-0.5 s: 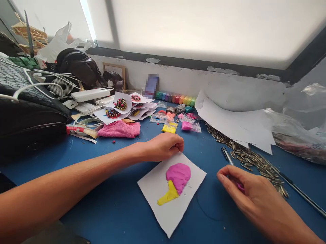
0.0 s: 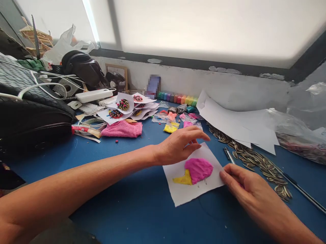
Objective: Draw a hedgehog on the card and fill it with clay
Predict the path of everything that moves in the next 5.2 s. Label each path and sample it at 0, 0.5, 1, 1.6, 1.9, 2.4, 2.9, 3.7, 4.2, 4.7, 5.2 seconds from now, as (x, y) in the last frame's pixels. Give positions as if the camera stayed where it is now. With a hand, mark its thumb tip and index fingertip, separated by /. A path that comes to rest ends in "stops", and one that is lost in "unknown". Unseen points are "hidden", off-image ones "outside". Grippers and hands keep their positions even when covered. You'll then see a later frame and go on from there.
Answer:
small lump of pink clay: hidden hidden hidden hidden hidden hidden hidden hidden (218, 188) (217, 181) (217, 179)
left hand: (199, 144)/(207, 143) (193, 196)/(206, 153) (192, 199)/(210, 159) (191, 195)/(209, 161) (196, 195)/(207, 159) (196, 193)/(206, 159) (196, 192)/(207, 160) unknown
right hand: (218, 171)/(223, 187) (221, 176)/(234, 197) (215, 182)/(208, 181) (214, 183)/(207, 178) (213, 185)/(205, 178) (212, 186)/(201, 178) (214, 188)/(206, 178) (210, 190)/(200, 183) (206, 193)/(195, 177) (203, 191)/(197, 173) (204, 193)/(196, 173)

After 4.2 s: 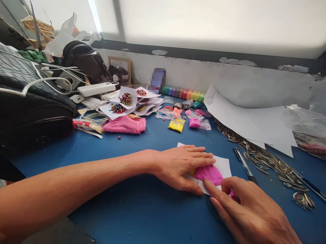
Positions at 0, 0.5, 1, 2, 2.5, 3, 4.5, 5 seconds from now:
small lump of pink clay: (232, 195) (230, 187) (230, 185) (232, 186) (239, 198) hidden (233, 193) (237, 196)
right hand: (217, 199)/(205, 180) (214, 197)/(207, 176) (215, 199)/(206, 176) (216, 199)/(204, 178) (222, 203)/(211, 191) (215, 193)/(205, 183) (218, 201)/(208, 182) (223, 199)/(213, 183)

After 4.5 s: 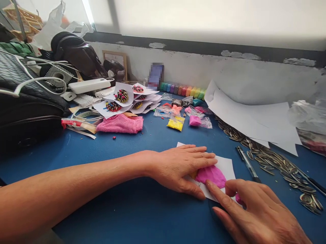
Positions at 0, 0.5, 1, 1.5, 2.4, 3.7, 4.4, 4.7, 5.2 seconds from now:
small lump of pink clay: (238, 198) (243, 202) (245, 199) (243, 199) (258, 199) (231, 185) (231, 187) (236, 191) (234, 186)
right hand: (221, 206)/(211, 186) (227, 205)/(216, 187) (225, 205)/(215, 191) (227, 204)/(215, 186) (234, 198)/(225, 179) (215, 194)/(205, 177) (215, 197)/(204, 177) (217, 198)/(205, 180) (214, 195)/(206, 173)

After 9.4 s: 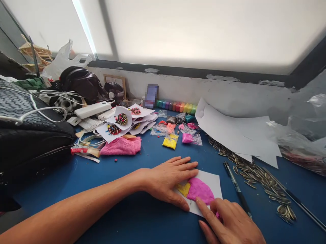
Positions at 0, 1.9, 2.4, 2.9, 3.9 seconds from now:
small lump of pink clay: hidden hidden hidden (228, 203) (212, 195)

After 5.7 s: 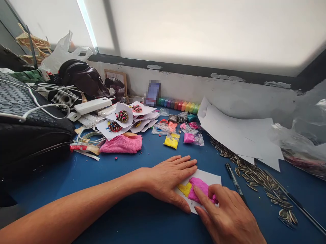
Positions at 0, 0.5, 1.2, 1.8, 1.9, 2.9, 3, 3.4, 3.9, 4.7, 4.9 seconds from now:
small lump of pink clay: (214, 199) (210, 191) (209, 189) (220, 182) (221, 182) (225, 186) (228, 186) (223, 196) (226, 200) (234, 206) (235, 207)
right hand: (200, 204)/(194, 187) (197, 197)/(192, 182) (195, 198)/(190, 181) (211, 188)/(199, 179) (210, 188)/(199, 179) (214, 192)/(201, 180) (217, 193)/(204, 178) (219, 203)/(199, 185) (225, 207)/(204, 187) (228, 211)/(209, 189) (231, 211)/(210, 189)

